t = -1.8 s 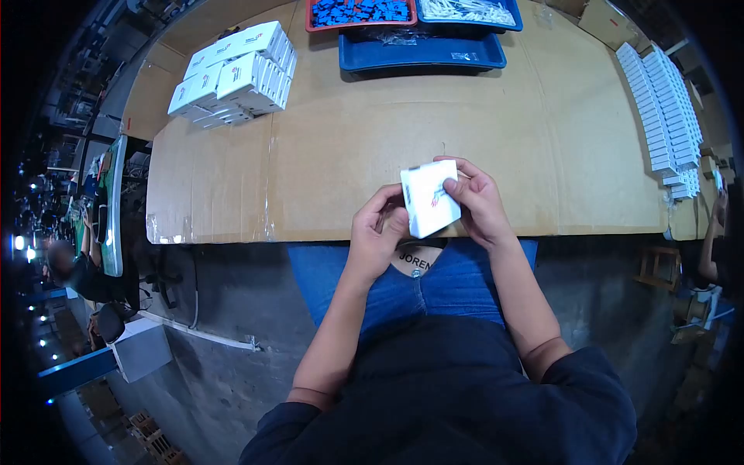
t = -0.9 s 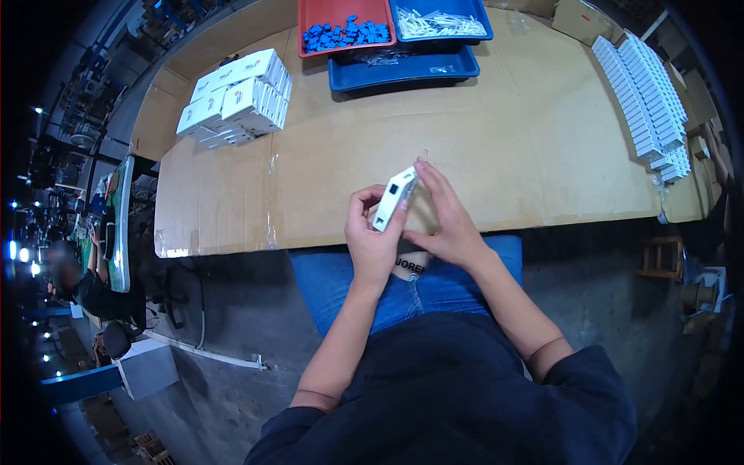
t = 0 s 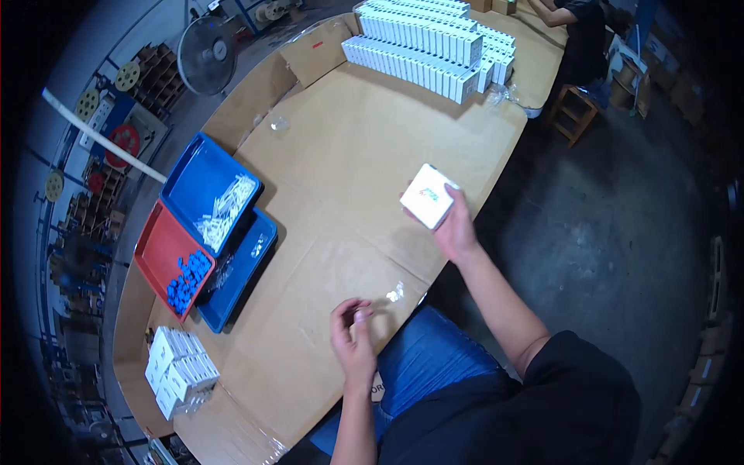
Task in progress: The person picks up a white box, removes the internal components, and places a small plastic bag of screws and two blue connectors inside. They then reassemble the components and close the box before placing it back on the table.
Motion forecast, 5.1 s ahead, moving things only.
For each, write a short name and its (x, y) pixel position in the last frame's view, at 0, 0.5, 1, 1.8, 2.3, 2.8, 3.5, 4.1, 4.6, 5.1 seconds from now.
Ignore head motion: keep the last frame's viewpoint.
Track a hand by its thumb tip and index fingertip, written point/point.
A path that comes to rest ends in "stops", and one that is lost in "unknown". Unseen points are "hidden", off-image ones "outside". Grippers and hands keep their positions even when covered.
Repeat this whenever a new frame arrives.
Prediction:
small white printed box: (429, 196) (508, 89) (496, 41) (490, 35) hidden hidden hidden hidden hidden hidden
small white printed box: hidden hidden hidden hidden (153, 352) (153, 352) (153, 352) (153, 352) (153, 352) (105, 350)
left hand: (358, 311)/(355, 300) (460, 216)/(449, 199) (464, 215)/(447, 195) (464, 214)/(446, 198) (456, 228)/(442, 219) (306, 361)/(304, 359) (190, 391)/(195, 388) (212, 402)/(221, 400) stops
right hand: (447, 186)/(423, 178) (524, 89)/(519, 91) (498, 33)/(503, 39) (490, 27)/(488, 36) (450, 159)/(444, 154) (390, 323)/(383, 323) (188, 346)/(187, 347) (151, 350)/(150, 336) (153, 354)/(158, 341) (108, 350)/(105, 337)

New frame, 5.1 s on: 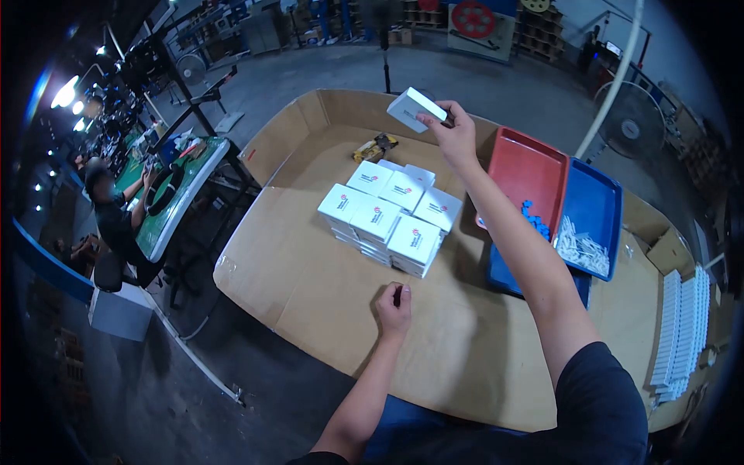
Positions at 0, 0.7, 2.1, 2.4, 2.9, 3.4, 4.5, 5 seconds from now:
small white printed box: (416, 110) (548, 356) (502, 406) (499, 404) (491, 394) (489, 400) (491, 403) (492, 409)
left hand: (406, 285)/(406, 294) (403, 282)/(409, 289) (498, 396)/(507, 393) (493, 393)/(503, 390) (493, 392)/(487, 367) (487, 400)/(487, 374) (492, 408)/(488, 372) (500, 423)/(491, 381)
right hand: (419, 116)/(430, 109) (559, 352)/(570, 328) (496, 423)/(509, 391) (498, 421)/(505, 390) (487, 412)/(495, 391) (489, 415)/(494, 395) (504, 409)/(499, 390) (490, 413)/(494, 391)

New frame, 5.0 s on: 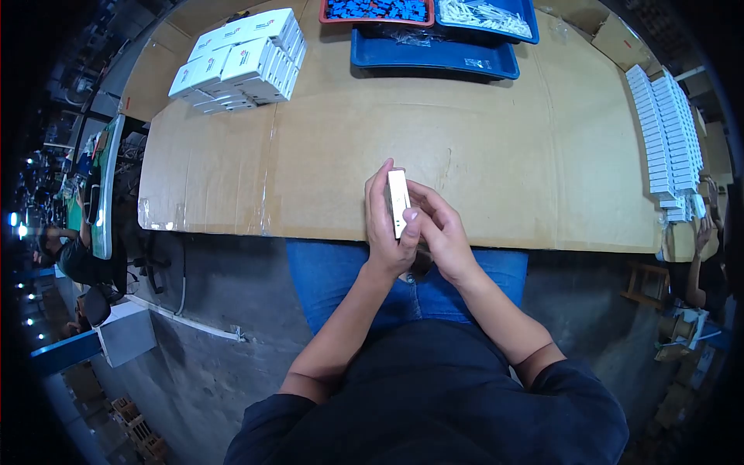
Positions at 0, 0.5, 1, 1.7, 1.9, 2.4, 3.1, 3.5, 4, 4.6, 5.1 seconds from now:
small white printed box: (399, 202) (392, 213) (390, 215) (396, 189) (417, 202) (432, 209) (398, 188) (400, 187) (401, 187) (398, 183) (423, 193)
left hand: (414, 219)/(386, 165) (388, 236)/(380, 176) (383, 234)/(382, 180) (382, 191)/(401, 167) (397, 188)/(433, 188) (408, 192)/(443, 192) (382, 187)/(400, 175) (400, 188)/(400, 171) (403, 186)/(400, 170) (403, 182)/(391, 160) (433, 229)/(392, 149)
right hand: (406, 213)/(404, 182) (398, 225)/(395, 189) (400, 225)/(392, 192) (412, 224)/(417, 172) (411, 240)/(418, 172) (421, 249)/(430, 179) (422, 222)/(416, 180) (421, 214)/(417, 183) (419, 211)/(416, 186) (427, 200)/(415, 180) (436, 191)/(426, 177)

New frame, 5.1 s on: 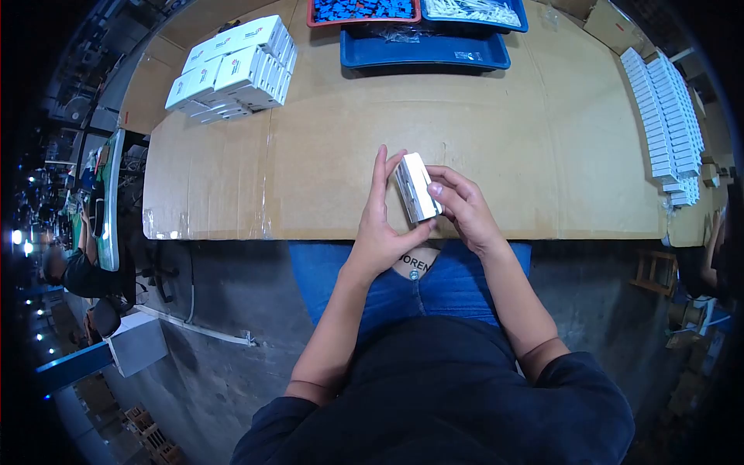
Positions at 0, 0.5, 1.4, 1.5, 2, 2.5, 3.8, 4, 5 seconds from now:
small white printed box: (416, 188) (401, 188) (394, 194) (392, 192) (396, 195) (394, 205) (423, 199) (425, 200) (395, 184)
left hand: (429, 224)/(382, 146) (404, 192)/(391, 153) (367, 202)/(381, 155) (372, 199)/(377, 151) (417, 215)/(380, 156) (392, 221)/(382, 171) (387, 179)/(429, 174) (390, 179)/(430, 177) (384, 180)/(400, 173)
right hand: (429, 186)/(420, 173) (407, 217)/(412, 177) (404, 227)/(406, 186) (404, 224)/(404, 183) (407, 200)/(400, 183) (398, 217)/(394, 188) (411, 238)/(422, 170) (412, 239)/(426, 171) (418, 212)/(412, 180)

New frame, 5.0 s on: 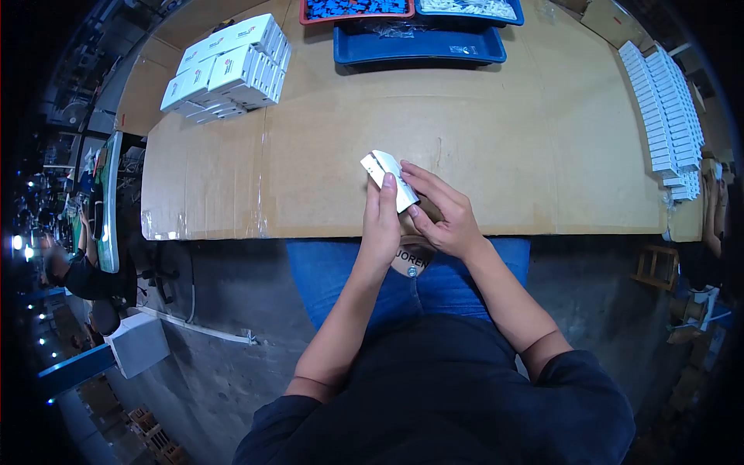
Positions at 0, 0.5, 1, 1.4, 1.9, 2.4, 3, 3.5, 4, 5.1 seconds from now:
small white printed box: (389, 180) (389, 179) (391, 179) (391, 186) (401, 188) (388, 192) (385, 195) (392, 201) (390, 211) (412, 209)
left hand: (378, 176)/(395, 169) (388, 174)/(399, 165) (385, 173)/(400, 172) (391, 180)/(376, 153) (412, 197)/(377, 149) (370, 198)/(379, 158) (383, 206)/(367, 155) (409, 211)/(384, 165) (376, 228)/(378, 176) (374, 187)/(416, 184)
right hand: (413, 208)/(406, 175) (411, 204)/(407, 177) (411, 202)/(407, 180) (416, 185)/(408, 171) (409, 199)/(408, 169) (398, 224)/(399, 186) (406, 198)/(398, 176) (402, 203)/(396, 180) (397, 216)/(392, 185) (406, 240)/(407, 190)

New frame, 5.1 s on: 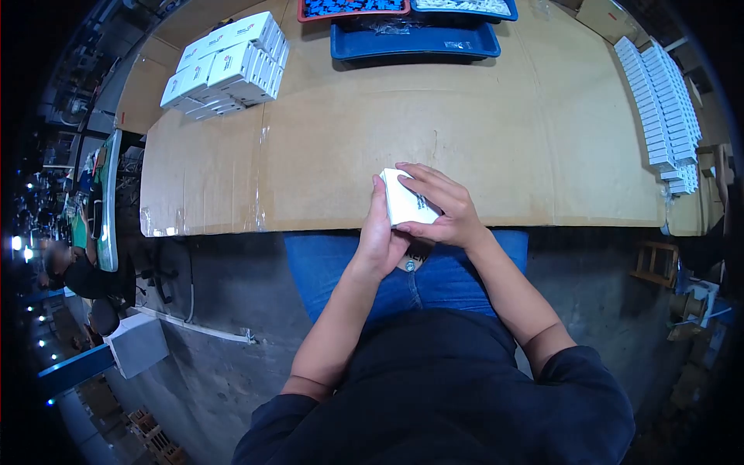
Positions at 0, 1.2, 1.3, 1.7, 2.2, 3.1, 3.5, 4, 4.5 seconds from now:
small white printed box: (408, 199) (384, 177) (385, 176) (382, 180) (382, 179) (389, 182) (384, 191) (390, 190) (388, 200)
left hand: (370, 177)/(412, 175) (382, 178)/(389, 165) (384, 178)/(392, 165) (380, 181)/(398, 178) (374, 172)/(391, 177) (366, 192)/(379, 146) unknown
right hand: (402, 229)/(402, 179) (404, 204)/(400, 176) (407, 203)/(403, 178) (406, 205)/(401, 181) (410, 190)/(399, 182) (393, 219)/(400, 174) (392, 220)/(395, 178) (398, 189)/(393, 175) (392, 204)/(387, 177)

